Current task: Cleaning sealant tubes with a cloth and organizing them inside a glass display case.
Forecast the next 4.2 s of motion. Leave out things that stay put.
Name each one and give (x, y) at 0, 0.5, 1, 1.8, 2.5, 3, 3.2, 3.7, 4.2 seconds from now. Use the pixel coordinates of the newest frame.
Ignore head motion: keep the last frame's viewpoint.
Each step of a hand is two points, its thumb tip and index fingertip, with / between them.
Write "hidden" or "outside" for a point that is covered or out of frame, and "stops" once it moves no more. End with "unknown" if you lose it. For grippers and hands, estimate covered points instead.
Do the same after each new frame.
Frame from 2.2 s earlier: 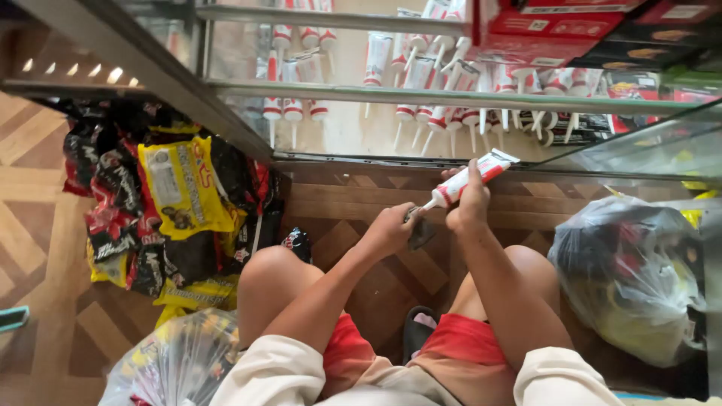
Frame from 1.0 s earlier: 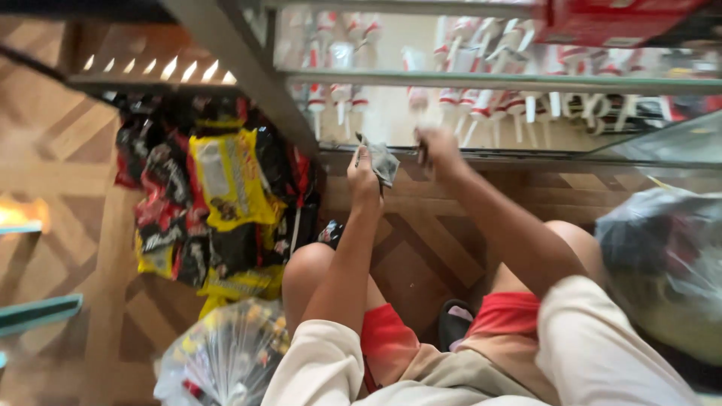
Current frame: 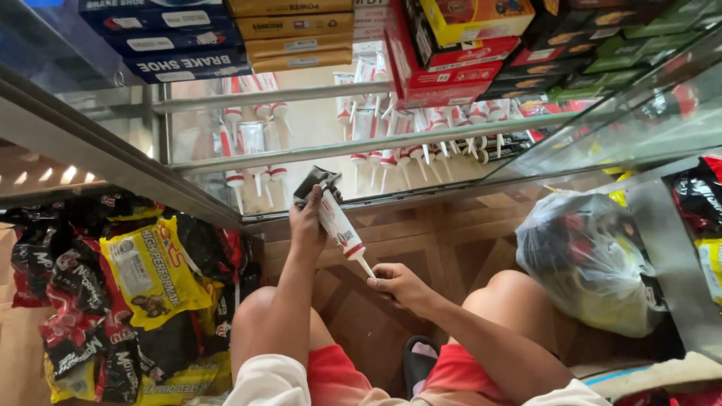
dark grey cloth: (316, 185) (350, 226) (309, 220) (292, 203) (365, 226) (282, 214) (298, 225) (310, 232) (310, 208)
white and red sealant tube: (338, 223) (333, 197) (321, 231) (335, 217) (345, 183) (249, 163) stops
white and red sealant tube: (362, 133) (362, 133) (362, 133) (362, 133) (362, 133) (362, 133) (362, 133) (351, 159) (329, 241)
left hand: (312, 186)/(317, 184) (342, 204)/(343, 204) (297, 204)/(307, 207) (286, 202)/(296, 197) (370, 219)/(372, 218) (269, 218)/(285, 221) (272, 217)/(289, 231) (281, 219)/(289, 204) (316, 208)/(319, 203)
right hand: (369, 281)/(369, 286) (368, 250)/(371, 259) (370, 265)/(364, 252) (378, 261)/(379, 257) (376, 241)/(383, 238) (382, 218)/(381, 225) (357, 184)/(361, 190) (360, 188)/(362, 196) (347, 285)/(356, 293)

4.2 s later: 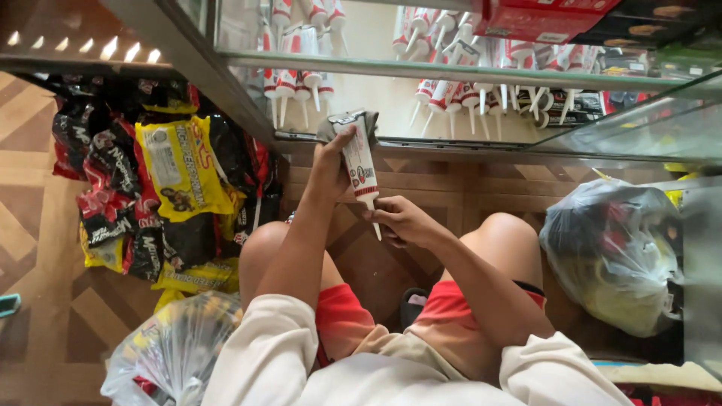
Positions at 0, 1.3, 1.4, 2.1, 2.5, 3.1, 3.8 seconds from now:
dark grey cloth: (344, 126) (377, 169) (391, 183) (412, 177) (392, 174) (330, 147) (367, 151)
white and red sealant tube: (359, 164) (375, 136) (404, 164) (408, 148) (454, 139) (293, 46) hidden
white and red sealant tube: hidden hidden hidden hidden (417, 74) (417, 74) (441, 73)
left hand: (351, 127)/(354, 123) (377, 171)/(371, 151) (394, 192)/(398, 176) (413, 157)/(412, 154) (402, 159)/(404, 172) (330, 149)/(328, 156) (349, 140)/(346, 140)
right hand: (366, 213)/(373, 223) (413, 145)/(403, 150) (416, 144)/(400, 144) (427, 120)/(412, 124) (492, 119)/(472, 118) (330, 54)/(318, 46) (403, 116)/(425, 106)

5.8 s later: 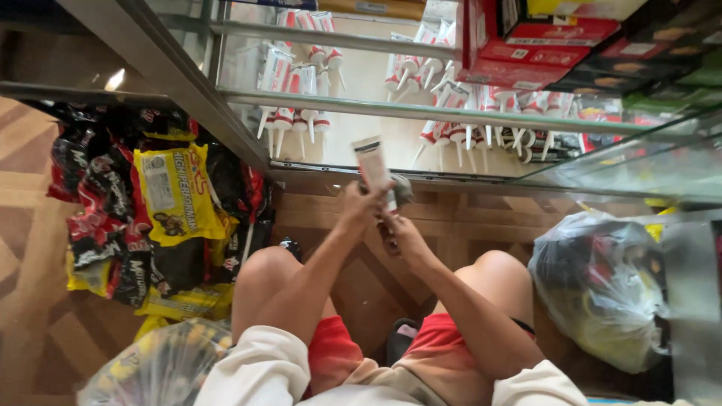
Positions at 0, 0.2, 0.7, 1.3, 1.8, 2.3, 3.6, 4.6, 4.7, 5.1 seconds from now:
dark grey cloth: (395, 192) (335, 160) (414, 191) (398, 207) (391, 229) (334, 191) (353, 183) (406, 214) (407, 209) (395, 201)
white and red sealant tube: (375, 171) (356, 200) (406, 162) (387, 194) (429, 194) (301, 70) hidden hidden hidden hidden
white and red sealant tube: (440, 116) (440, 116) (440, 116) (440, 116) (440, 116) (440, 116) (349, 125) (448, 183) (451, 184) (408, 184)
left hand: (388, 181)/(381, 181) (343, 162)/(338, 158) (402, 225)/(421, 200) (393, 193)/(394, 197) (399, 212)/(398, 229) (324, 168)/(328, 176) (329, 166)/(344, 167) (414, 208)/(416, 206) (404, 213)/(414, 197) (392, 183)/(405, 189)
right hand: (386, 211)/(385, 228) (370, 232)/(373, 240) (405, 215)/(406, 209) (415, 211)/(417, 206) (445, 182)/(445, 179) (321, 96)/(329, 60) (375, 165)/(372, 179) (436, 175)/(435, 177) (440, 173)/(441, 175) (416, 181)/(411, 173)

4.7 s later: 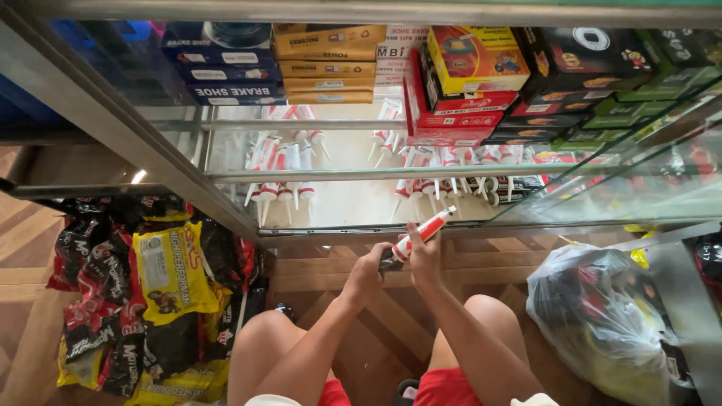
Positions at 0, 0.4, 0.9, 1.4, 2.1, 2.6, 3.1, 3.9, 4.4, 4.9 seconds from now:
dark grey cloth: (389, 261) (378, 254) (345, 227) (339, 238) (345, 235) (398, 271) (326, 234) (340, 219) (317, 233) (313, 240)
white and red sealant tube: (423, 233) (384, 239) (339, 236) (346, 247) (372, 257) (356, 254) (350, 249) (336, 159) (298, 165) (298, 165)
white and red sealant tube: hidden hidden hidden hidden hidden hidden hidden hidden (366, 136) (349, 145)
left hand: (387, 265)/(394, 249) (372, 238)/(386, 241) (334, 221)/(341, 224) (344, 226)/(334, 227) (346, 239)/(352, 234) (398, 279)/(408, 259) (315, 223)/(330, 235) (342, 221)/(341, 205) (314, 230)/(316, 217) (303, 227)/(314, 220)
right hand: (415, 224)/(416, 224) (394, 234)/(390, 226) (368, 263)/(365, 271) (380, 275)/(382, 278) (409, 271)/(411, 276) (402, 273)/(398, 279) (395, 274)/(389, 282) (348, 198)/(342, 196) (373, 122)/(365, 128) (346, 187)/(345, 194)

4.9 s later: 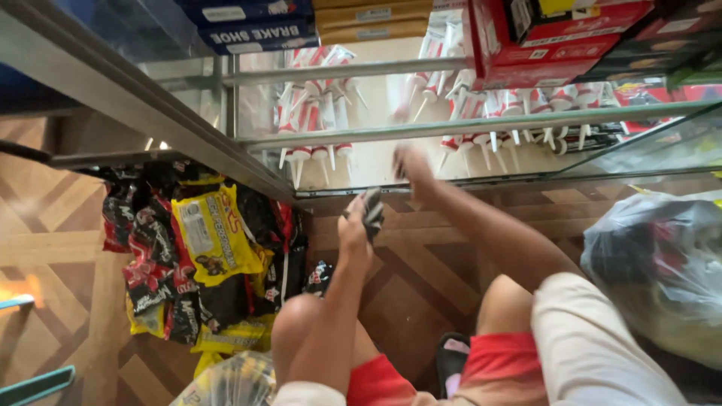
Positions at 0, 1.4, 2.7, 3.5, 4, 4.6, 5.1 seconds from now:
dark grey cloth: (370, 214) (421, 222) (391, 205) (448, 235) (445, 248) (381, 231) (362, 222)
white and red sealant tube: (404, 101) (401, 201) (420, 247) (460, 188) (491, 208) (373, 139) (329, 111)
left hand: (358, 200)/(369, 191) (418, 207)/(419, 210) (397, 203)/(397, 196) (459, 224)/(455, 214) (448, 236)/(454, 224) (387, 222)/(382, 229) (371, 223)/(355, 205)
right hand: (399, 152)/(399, 159) (422, 233)/(420, 234) (441, 263)/(436, 268) (447, 229)/(438, 237) (463, 220)/(456, 213) (387, 135)/(383, 135) (449, 139)/(486, 127)

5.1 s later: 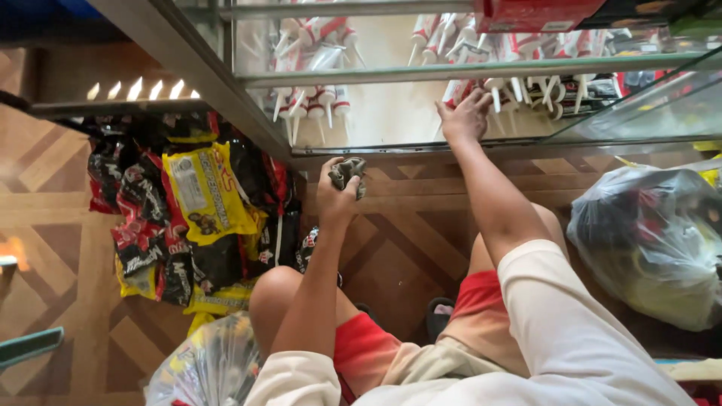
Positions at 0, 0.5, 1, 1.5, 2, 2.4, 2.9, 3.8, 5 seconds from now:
dark grey cloth: (347, 175) (389, 180) (417, 176) (341, 148) (359, 140) (417, 150) (394, 164) (356, 145) (404, 148)
white and red sealant tube: (457, 88) (425, 118) (390, 120) (360, 157) (394, 148) (398, 119) (409, 116) (347, 95) (312, 89)
white and red sealant tube: hidden (450, 82) (450, 82) (450, 82) (450, 82) (450, 82) (450, 82) (450, 82) (381, 125)
left hand: (356, 176)/(341, 159) (385, 155)/(390, 164) (414, 152)/(416, 155) (339, 136)/(340, 136) (361, 139)/(366, 128) (420, 166)/(430, 151) (406, 163)/(411, 171) (360, 134)/(370, 150) (374, 119)/(407, 132)
right hand: (437, 101)/(474, 91) (433, 137)/(423, 145) (416, 181)/(419, 196) (400, 199)/(402, 216) (439, 180)/(408, 171) (426, 179)/(412, 167) (402, 192)/(407, 157) (367, 81)/(358, 93) (407, 177)/(401, 186)

